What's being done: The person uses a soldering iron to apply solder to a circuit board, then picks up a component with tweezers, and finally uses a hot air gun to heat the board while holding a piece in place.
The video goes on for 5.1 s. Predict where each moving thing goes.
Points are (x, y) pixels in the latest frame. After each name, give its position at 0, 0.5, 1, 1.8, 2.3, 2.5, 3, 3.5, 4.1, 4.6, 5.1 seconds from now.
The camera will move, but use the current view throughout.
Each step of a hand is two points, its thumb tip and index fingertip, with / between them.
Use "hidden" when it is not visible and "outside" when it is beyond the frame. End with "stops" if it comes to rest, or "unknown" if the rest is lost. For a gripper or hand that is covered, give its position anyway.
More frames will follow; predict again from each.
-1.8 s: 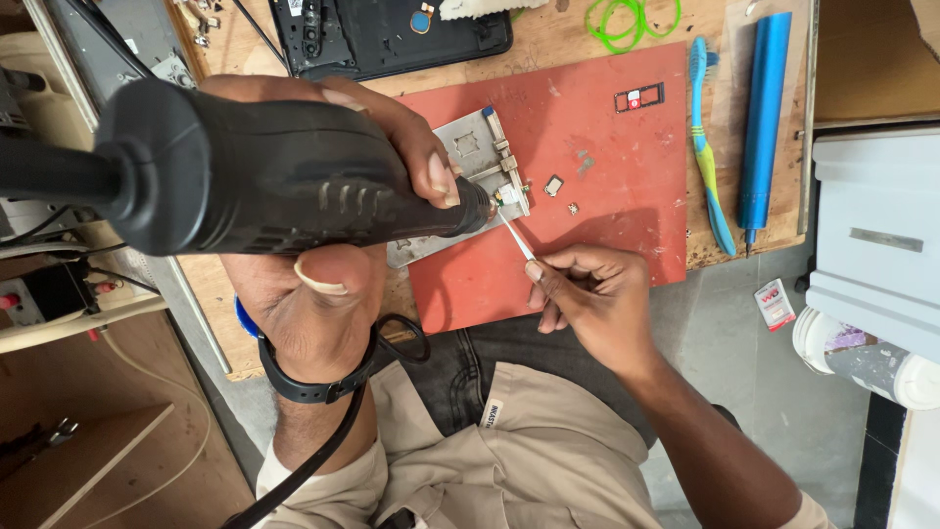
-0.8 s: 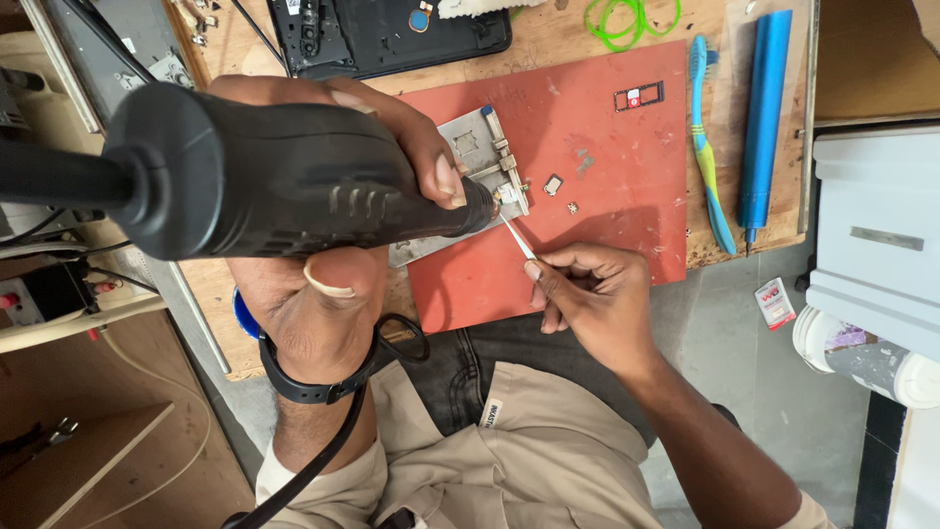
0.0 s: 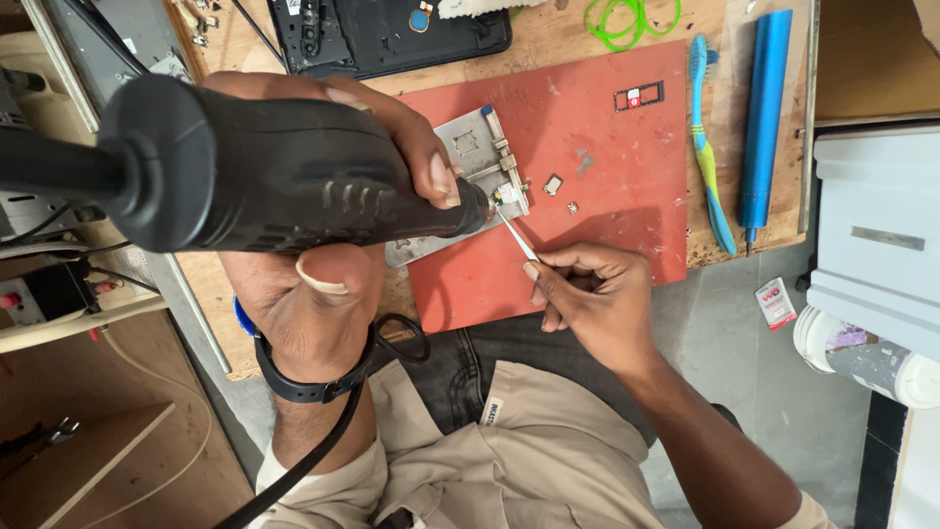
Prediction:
metal tweezers: (530, 256) (532, 256) (532, 256) (532, 257) (532, 258) (532, 258) (589, 248) (613, 219) (598, 216) stops
right hand: (534, 269)/(532, 268) (534, 270)/(535, 267) (535, 270)/(535, 267) (536, 272)/(536, 268) (536, 273)/(538, 269) (538, 273)/(539, 270) (592, 259)/(597, 227) (576, 220)/(576, 197) (561, 208)/(571, 200) stops

